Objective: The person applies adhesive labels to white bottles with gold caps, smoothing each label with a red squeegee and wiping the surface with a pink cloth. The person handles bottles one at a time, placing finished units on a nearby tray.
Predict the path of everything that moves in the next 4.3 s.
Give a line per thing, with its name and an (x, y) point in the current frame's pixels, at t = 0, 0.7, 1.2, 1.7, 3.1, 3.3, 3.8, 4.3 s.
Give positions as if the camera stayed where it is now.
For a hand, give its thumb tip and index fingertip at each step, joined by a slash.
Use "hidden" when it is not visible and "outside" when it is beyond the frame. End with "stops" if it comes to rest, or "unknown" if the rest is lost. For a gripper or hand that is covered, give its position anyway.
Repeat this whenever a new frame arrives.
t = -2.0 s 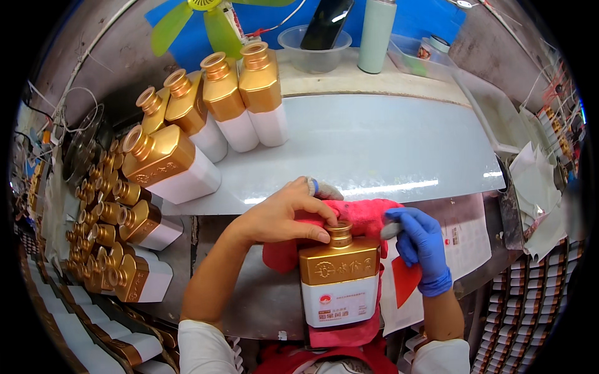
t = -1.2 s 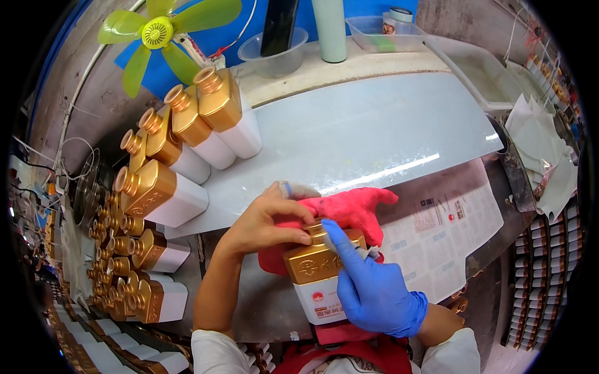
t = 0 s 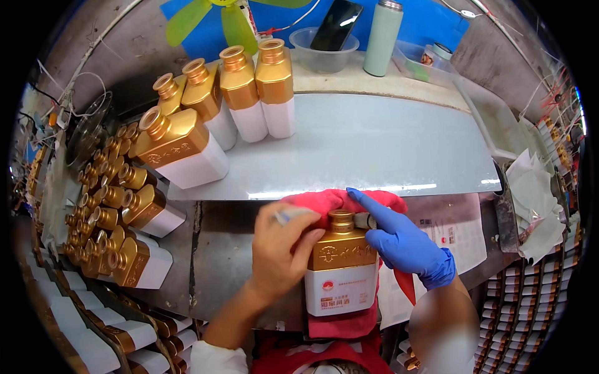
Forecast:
red squeegee: (405, 284) (412, 279) (411, 277) (411, 278) (379, 286) (375, 285) (377, 284) hidden
left hand: (325, 244)/(320, 219) (329, 231)/(333, 217) (332, 232)/(335, 216) (318, 214)/(329, 193) (308, 207)/(319, 235) (292, 211)/(308, 233) (337, 276)/(331, 255) (368, 270)/(357, 230)
right hand: (373, 234)/(355, 188) (374, 233)/(354, 194) (371, 233)/(354, 195) (373, 233)/(354, 194) (370, 229)/(367, 192) (369, 230)/(363, 193) (369, 232)/(366, 192) (385, 231)/(383, 192)

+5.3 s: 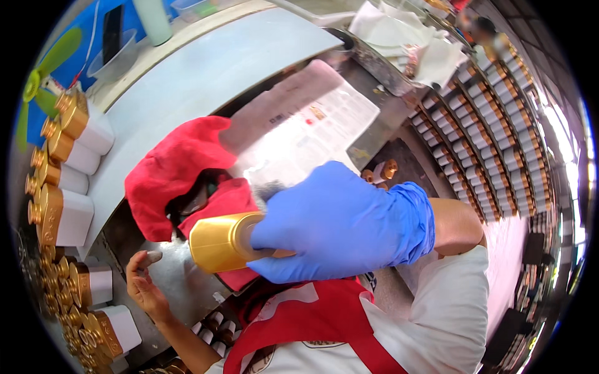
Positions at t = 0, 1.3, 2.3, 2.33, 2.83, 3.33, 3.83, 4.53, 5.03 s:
white bottle with gold top: (234, 243) (401, 190) hidden hidden hidden hidden hidden hidden hidden
white bottle with gold top: (62, 216) hidden (65, 217) (66, 216) (173, 248) (217, 199) (207, 218) (203, 218) (203, 227)
red squeegee: hidden (404, 205) (375, 208) (373, 208) (324, 212) (283, 190) (295, 193) (311, 196) (325, 169)
left hand: (132, 280)/(141, 255) (96, 267)/(98, 253) (36, 205)/(31, 207) (37, 203)/(34, 208) (114, 207)/(114, 214) (203, 231)/(157, 211) (197, 237)/(154, 218) (189, 239)/(156, 221) (190, 245)/(155, 229)
right hand: (264, 259)/(275, 242) (408, 187)/(410, 194) (357, 245)/(347, 243) (358, 245)/(348, 243) (320, 198)/(305, 192) (253, 173)/(242, 168) (233, 215)/(232, 195) (282, 172)/(271, 154) (312, 140)/(295, 124)

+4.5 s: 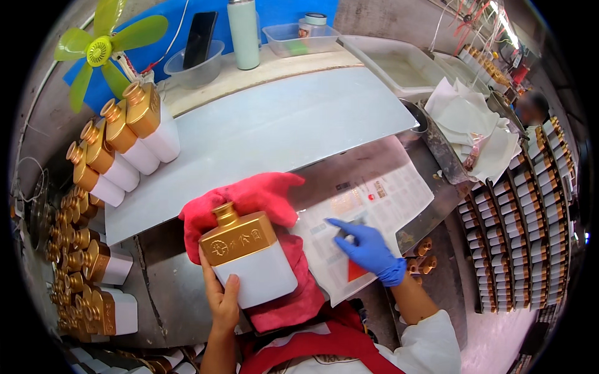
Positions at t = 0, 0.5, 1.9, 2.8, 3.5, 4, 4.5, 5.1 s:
red squeegee: (356, 270) (373, 245) (401, 263) (340, 190) (339, 187) (376, 233) (344, 260) (296, 295)
clear label with barcode: (346, 198) (346, 198) (346, 198) hidden hidden hidden (261, 288) (257, 276)
clear label with red logo: (376, 190) (376, 190) (383, 211) (382, 220) stops
left hand: (234, 276)/(203, 246) (232, 281)/(199, 253) (221, 280)/(195, 254) (233, 284)/(199, 254) (237, 281)/(202, 251) (240, 274)/(205, 241) (230, 289)/(208, 247) (248, 273)/(208, 245)
right hand: (337, 242)/(331, 221) (369, 215)/(358, 196) (399, 235)/(385, 217) (317, 197)/(311, 170) (308, 170)/(306, 163) (351, 199)/(353, 199) (275, 273)/(277, 265) (279, 261)/(284, 258)

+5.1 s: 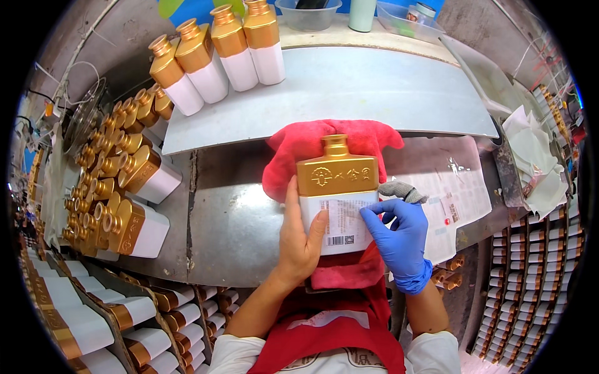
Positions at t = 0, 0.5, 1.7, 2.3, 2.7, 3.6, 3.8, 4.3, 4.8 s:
left hand: (329, 219)/(292, 178) (337, 228)/(297, 176) (324, 220)/(295, 179) (331, 230)/(297, 185) (330, 232)/(296, 185) (326, 232)/(296, 187) (325, 233)/(295, 187) (323, 227)/(296, 184) (323, 227)/(295, 184)
right hand: (366, 214)/(372, 212) (367, 207)/(381, 184) (358, 221)/(369, 193) (360, 229)/(371, 196) (357, 229)/(369, 195) (352, 232)/(366, 196) (353, 233)/(367, 198) (357, 225)/(368, 195) (356, 224)/(367, 195)

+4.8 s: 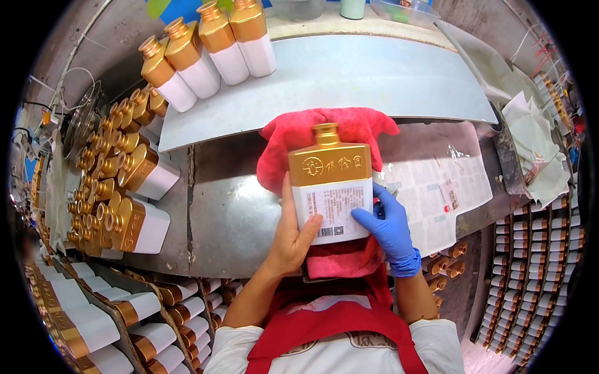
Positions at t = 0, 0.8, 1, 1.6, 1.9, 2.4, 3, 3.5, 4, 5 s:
white bottle with gold top: (332, 188) (329, 188) (332, 188) (333, 188) (332, 187) (332, 186) (328, 187) (321, 185) (331, 187) (393, 169)
red squeegee: hidden (391, 246) (375, 245) (375, 245) (392, 234) (348, 209) (344, 258) (311, 199) (363, 183) (399, 199)
clear label with barcode: (335, 211) (334, 212) (336, 211) (337, 212) (337, 211) (326, 211) (333, 211) (320, 218) (329, 213) hidden
left hand: (318, 216)/(290, 174) (315, 196)/(288, 159) (315, 197)/(288, 159) unknown
right hand: (352, 212)/(363, 182) (378, 213)/(385, 189) (356, 217)/(369, 185) (356, 216)/(368, 187) (383, 200)/(378, 186) (347, 216)/(353, 185) (362, 265)/(348, 260) (321, 204)/(308, 189) (360, 223)/(362, 217) (377, 217)/(379, 189)

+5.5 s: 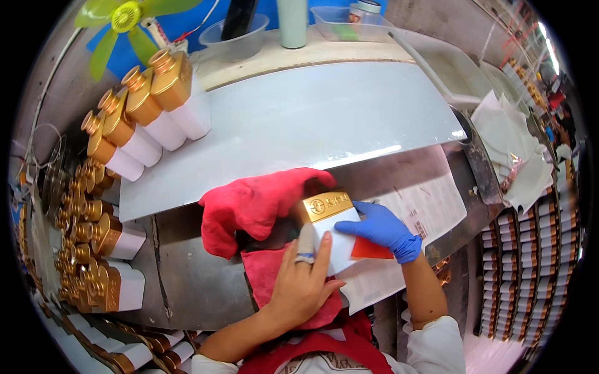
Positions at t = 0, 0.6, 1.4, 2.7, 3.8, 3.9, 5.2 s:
white bottle with gold top: (329, 229) (360, 247) (269, 252) (273, 252) (253, 262) (250, 263) (264, 261)
red squeegee: (370, 249) (396, 274) (411, 276) hidden (366, 341) (355, 341) (333, 291)
clear label with red logo: (418, 227) (416, 227) (414, 226) (374, 282) (333, 305) (315, 309) (287, 268)
left hand: (339, 284)/(326, 237) (358, 301)/(378, 285) (257, 292)/(267, 274) (251, 290)/(258, 270) (281, 310)/(234, 255) (274, 314)/(233, 255) (247, 279)/(222, 239)
right hand: (339, 225)/(345, 209) (388, 246)/(380, 226) (417, 242)/(417, 233) (393, 299)/(385, 275) (354, 313)/(356, 310) (341, 312)/(344, 308) (312, 261)/(315, 226)

